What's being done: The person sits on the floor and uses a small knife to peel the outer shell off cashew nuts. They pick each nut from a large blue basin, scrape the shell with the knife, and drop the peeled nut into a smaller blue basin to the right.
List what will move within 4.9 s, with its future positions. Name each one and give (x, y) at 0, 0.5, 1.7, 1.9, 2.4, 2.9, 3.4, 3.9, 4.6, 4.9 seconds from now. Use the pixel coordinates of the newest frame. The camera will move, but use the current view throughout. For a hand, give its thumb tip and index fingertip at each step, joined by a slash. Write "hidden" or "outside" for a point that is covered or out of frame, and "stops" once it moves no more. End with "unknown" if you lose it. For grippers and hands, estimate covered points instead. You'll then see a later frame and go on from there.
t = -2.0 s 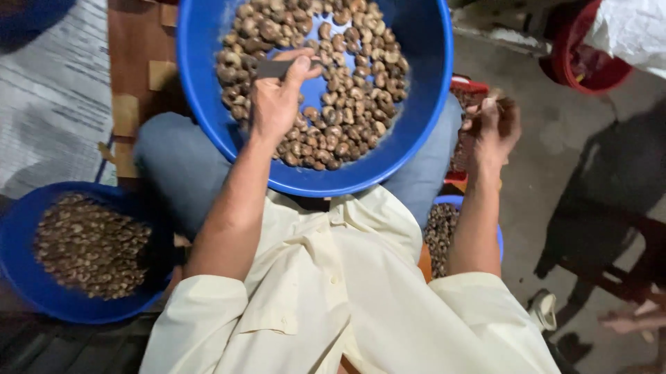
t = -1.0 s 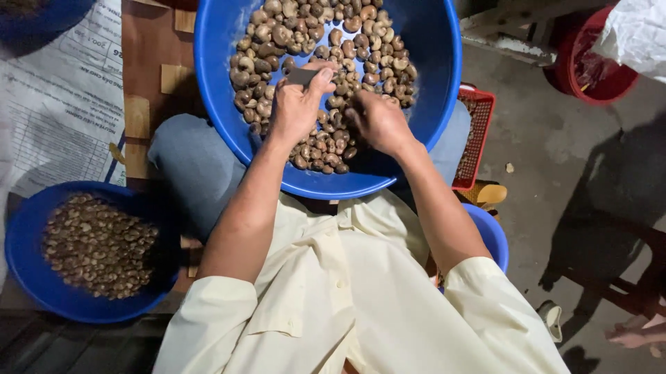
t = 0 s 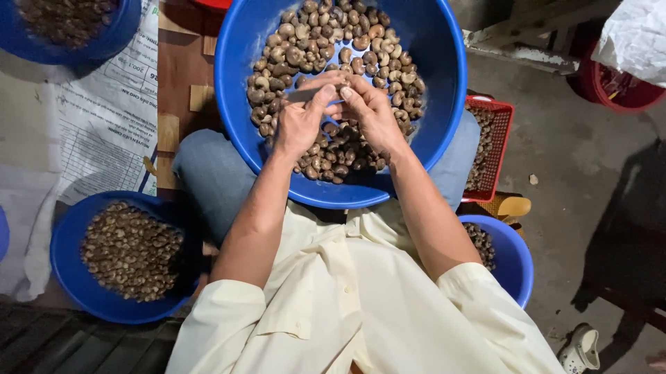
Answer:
right hand: (346, 89)/(335, 74) (348, 89)/(339, 72) (450, 92)/(459, 80) (507, 118)/(517, 111) (416, 113)/(415, 93) (339, 134)/(344, 119) (349, 97)/(353, 79) (348, 97)/(362, 78) (346, 99)/(354, 80) (348, 96)/(357, 83)

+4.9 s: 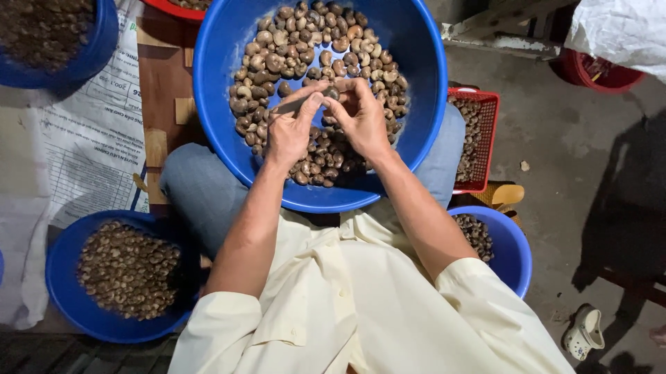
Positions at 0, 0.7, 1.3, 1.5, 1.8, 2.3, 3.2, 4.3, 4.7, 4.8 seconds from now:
dark gray-brown cashew nut: (332, 92) (333, 96) (339, 85) (340, 85) (364, 81) hidden hidden hidden hidden hidden
right hand: (328, 99)/(336, 86) (326, 101)/(338, 92) (344, 85)/(336, 95) (346, 86)/(338, 94) (372, 78)/(371, 77) (501, 122)/(501, 130) (342, 110)/(339, 104) (340, 95)/(335, 79) (336, 100)/(333, 76) (333, 103)/(332, 77)

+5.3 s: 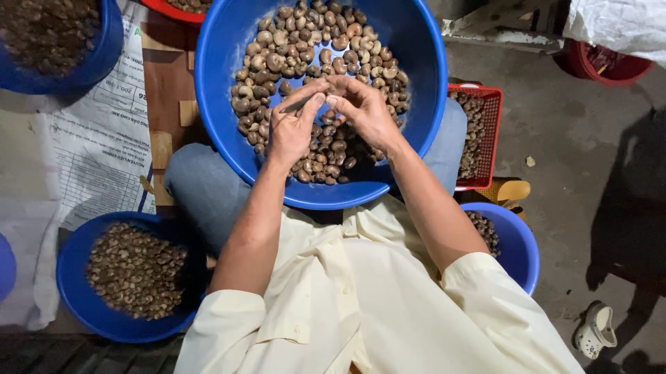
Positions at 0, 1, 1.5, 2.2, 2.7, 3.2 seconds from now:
right hand: (330, 99)/(327, 82) (362, 83)/(353, 80) (502, 110)/(501, 115) (345, 125)/(341, 115) (339, 100)/(336, 95) (335, 104)/(331, 76)

